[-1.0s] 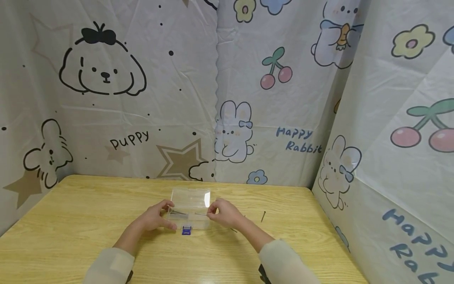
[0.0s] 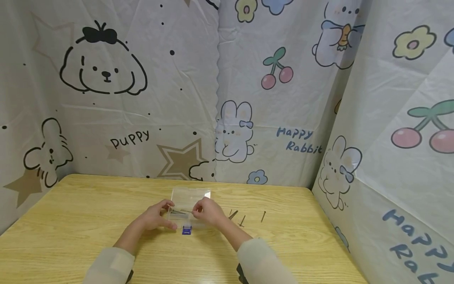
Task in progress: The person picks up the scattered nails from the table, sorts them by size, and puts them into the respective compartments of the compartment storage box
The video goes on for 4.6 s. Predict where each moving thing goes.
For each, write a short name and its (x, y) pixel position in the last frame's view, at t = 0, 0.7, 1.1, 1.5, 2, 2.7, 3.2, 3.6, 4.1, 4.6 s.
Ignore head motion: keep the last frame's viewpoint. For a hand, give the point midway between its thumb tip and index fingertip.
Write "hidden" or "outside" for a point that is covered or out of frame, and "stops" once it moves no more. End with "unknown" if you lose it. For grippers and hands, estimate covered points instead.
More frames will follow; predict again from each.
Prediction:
right hand: (195, 212) (187, 210) (184, 210) (183, 210) (190, 207) (218, 205) (238, 205) (248, 207) (263, 209) (263, 212)

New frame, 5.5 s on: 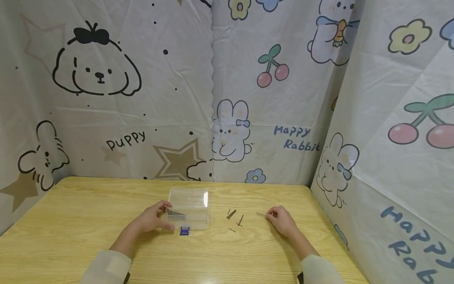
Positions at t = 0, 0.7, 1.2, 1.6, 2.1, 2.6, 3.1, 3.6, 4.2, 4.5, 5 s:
metal nail: (261, 215) (254, 209) (246, 208) (235, 208) (225, 208) (213, 209) (202, 210) (195, 211) (192, 212) (194, 216) (194, 216)
right hand: (265, 214) (257, 209) (250, 207) (240, 208) (230, 207) (219, 208) (208, 209) (202, 209) (198, 211) (198, 211) (207, 211)

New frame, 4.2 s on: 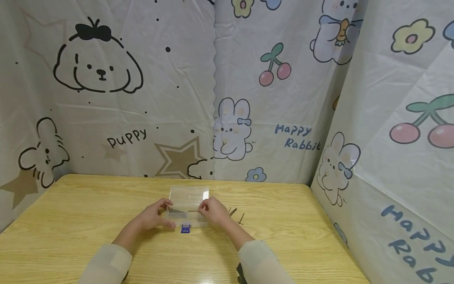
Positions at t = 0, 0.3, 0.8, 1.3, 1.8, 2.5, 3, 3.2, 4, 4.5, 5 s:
metal nail: hidden hidden hidden hidden (242, 218) (241, 218) (240, 220) (240, 220) (235, 217) (226, 213) (216, 210)
right hand: (199, 209) (199, 210) (208, 210) (227, 210) (241, 210) (242, 214) (243, 216) (244, 217) (239, 215) (230, 211) (221, 209)

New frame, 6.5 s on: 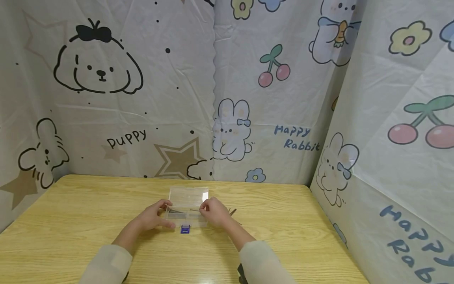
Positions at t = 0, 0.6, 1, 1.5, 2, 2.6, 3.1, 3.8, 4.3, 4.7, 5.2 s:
right hand: (201, 209) (200, 209) (200, 209) (201, 206) (219, 203) (235, 207) (237, 208) (237, 210) (238, 213) stops

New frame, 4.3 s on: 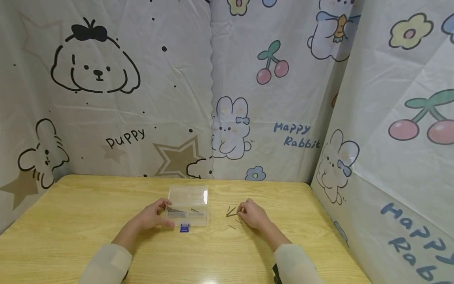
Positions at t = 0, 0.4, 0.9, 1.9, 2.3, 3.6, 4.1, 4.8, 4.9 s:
metal nail: (232, 215) (231, 215) (229, 214) (215, 210) (210, 209) (199, 208) stops
right hand: (238, 212) (237, 213) (236, 214) (222, 210) (218, 209) (206, 207) stops

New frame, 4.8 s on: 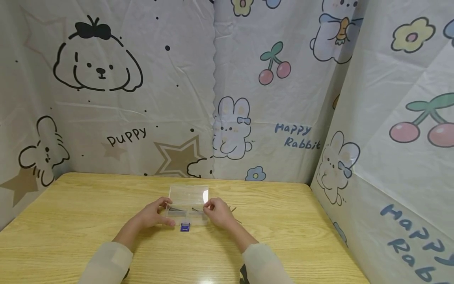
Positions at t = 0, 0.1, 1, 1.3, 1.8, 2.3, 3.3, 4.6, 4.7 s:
metal nail: (233, 209) (233, 209) (233, 209) (233, 209) (232, 212) (231, 212) (225, 208) (207, 205) (204, 206)
right hand: (204, 207) (205, 206) (234, 202) (238, 205) (235, 208) (237, 210) (231, 207) (214, 205) (211, 205)

